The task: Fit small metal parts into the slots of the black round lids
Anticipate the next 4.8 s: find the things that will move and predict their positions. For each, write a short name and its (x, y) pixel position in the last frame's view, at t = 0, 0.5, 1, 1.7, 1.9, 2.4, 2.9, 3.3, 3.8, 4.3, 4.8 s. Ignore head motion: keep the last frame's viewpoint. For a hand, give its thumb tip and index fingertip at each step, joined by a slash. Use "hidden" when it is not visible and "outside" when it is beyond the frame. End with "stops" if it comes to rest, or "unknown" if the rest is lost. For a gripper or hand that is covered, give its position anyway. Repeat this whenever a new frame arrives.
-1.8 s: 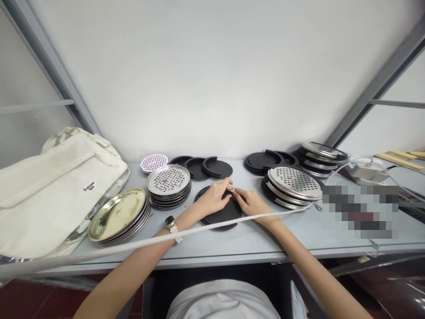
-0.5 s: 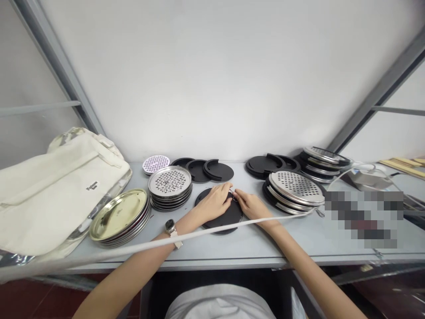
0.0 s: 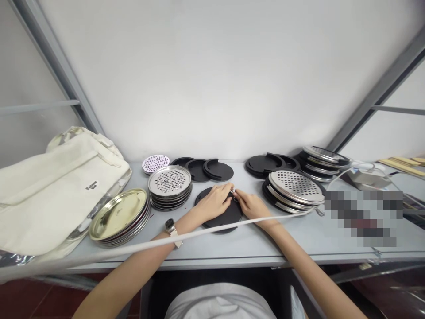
left hand: (230, 198)/(236, 193) (231, 198)/(236, 191) (230, 198)/(236, 192) (230, 198)/(236, 193) (230, 198)/(237, 194) (231, 198)/(236, 193) (230, 199)/(235, 193) (230, 198)/(235, 184) stops

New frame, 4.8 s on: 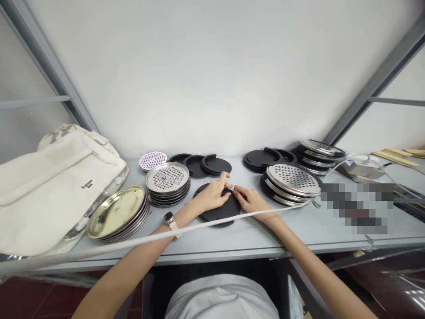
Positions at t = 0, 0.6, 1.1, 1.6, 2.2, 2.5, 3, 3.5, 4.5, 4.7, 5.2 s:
left hand: (229, 194)/(233, 180) (229, 193)/(237, 181) (229, 194)/(232, 188) (232, 197)/(236, 189) (232, 198)/(239, 188) (231, 197)/(240, 187) (231, 197)/(240, 186) (231, 197)/(241, 187) (235, 197)/(237, 189) (232, 196)/(240, 187) (232, 196)/(241, 190)
right hand: (236, 192)/(232, 197) (238, 195)/(238, 201) (239, 193)/(238, 197) (237, 193)/(239, 202) (236, 192)/(234, 199) (236, 193)/(235, 201) (237, 194)/(236, 202) (237, 194)/(236, 201) (237, 195)/(237, 200) (237, 195)/(234, 196) (237, 195)/(231, 190)

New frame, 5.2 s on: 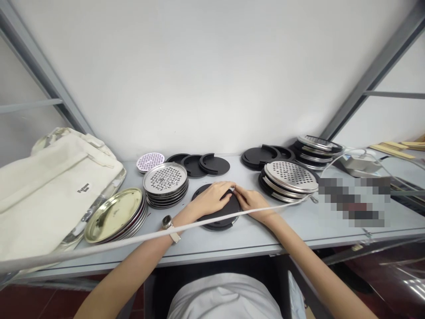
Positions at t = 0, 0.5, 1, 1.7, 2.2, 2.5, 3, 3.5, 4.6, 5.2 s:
right hand: (235, 193)/(230, 188) (236, 194)/(230, 191) (234, 193)/(230, 191) (236, 194)/(231, 192) (235, 194)/(230, 191) (235, 194)/(229, 190) (236, 195)/(231, 192) (236, 195)/(231, 193) (237, 195)/(236, 199) (236, 194)/(236, 195)

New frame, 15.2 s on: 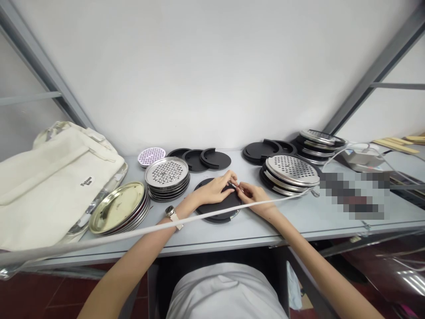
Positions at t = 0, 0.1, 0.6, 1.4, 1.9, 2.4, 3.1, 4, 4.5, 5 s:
black round lid: (217, 200) (218, 200) (219, 200) (215, 196) (217, 202) (218, 203) (218, 205) (219, 206) (218, 203) (212, 193)
small metal part: (235, 184) (235, 184) (237, 186) (242, 188) (236, 186) (236, 186) (239, 189) (239, 189) (235, 186) (226, 175)
left hand: (233, 190)/(239, 182) (233, 191)/(239, 182) (234, 192)/(240, 182) (228, 185)/(235, 177) (233, 190)/(242, 186) (232, 186)/(238, 186) (236, 195)/(229, 194) (237, 196)/(237, 192) (234, 190)/(235, 185) (225, 180)/(224, 176)
right hand: (238, 191)/(244, 197) (238, 191)/(244, 197) (239, 191)/(247, 198) (242, 190)/(244, 194) (239, 192)/(239, 193) (239, 192)/(239, 193) (240, 190)/(239, 193) (240, 192)/(242, 199) (237, 188)/(238, 195) (228, 178)/(230, 185)

